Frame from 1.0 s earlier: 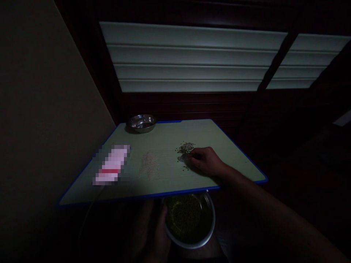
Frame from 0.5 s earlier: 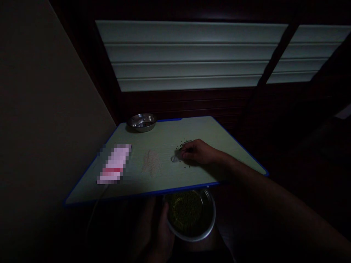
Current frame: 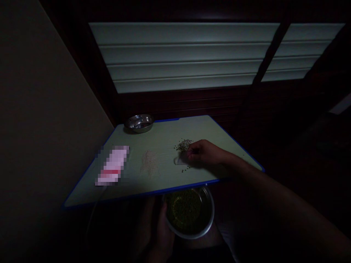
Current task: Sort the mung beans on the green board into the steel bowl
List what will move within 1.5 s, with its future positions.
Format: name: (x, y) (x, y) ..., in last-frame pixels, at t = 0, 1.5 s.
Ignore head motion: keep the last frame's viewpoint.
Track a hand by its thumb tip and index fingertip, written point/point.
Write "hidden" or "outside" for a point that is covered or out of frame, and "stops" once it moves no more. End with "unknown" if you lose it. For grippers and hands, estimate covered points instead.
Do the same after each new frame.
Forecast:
small clear plastic scoop: (179, 160) (197, 150)
right hand: (188, 160)/(189, 160) (200, 150)/(203, 152)

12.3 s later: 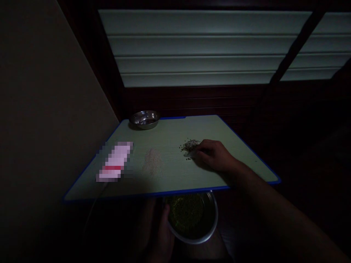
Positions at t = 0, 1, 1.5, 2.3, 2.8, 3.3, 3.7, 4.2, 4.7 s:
small clear plastic scoop: (190, 154) (197, 152) (198, 152) (198, 151) (197, 152) (196, 153) (195, 153) (194, 154) (196, 151)
right hand: (198, 153)/(196, 154) (202, 155)/(204, 157) (203, 155)/(204, 156) (203, 153)/(203, 154) (202, 155)/(204, 156) (201, 156)/(203, 158) (200, 156)/(202, 158) (198, 157)/(200, 159) (200, 154)/(201, 156)

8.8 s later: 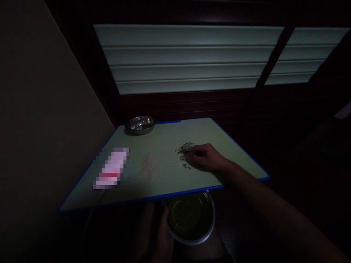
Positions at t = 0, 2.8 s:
small clear plastic scoop: (185, 156) (166, 164)
right hand: (190, 158)/(191, 160) (176, 158)/(172, 161)

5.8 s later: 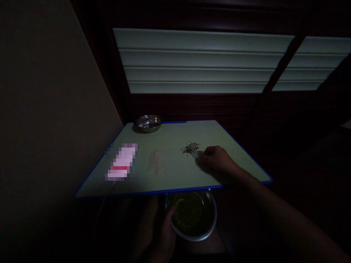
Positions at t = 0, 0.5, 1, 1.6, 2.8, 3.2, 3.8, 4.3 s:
small clear plastic scoop: (196, 155) (191, 157) (190, 154) (169, 152) (190, 148) (189, 150) (195, 151) (192, 153)
right hand: (203, 158)/(202, 160) (197, 161)/(197, 163) (192, 161)/(192, 165) (172, 156)/(173, 157) (196, 149)/(193, 149) (195, 152)/(192, 153) (201, 152)/(202, 153) (197, 155)/(196, 157)

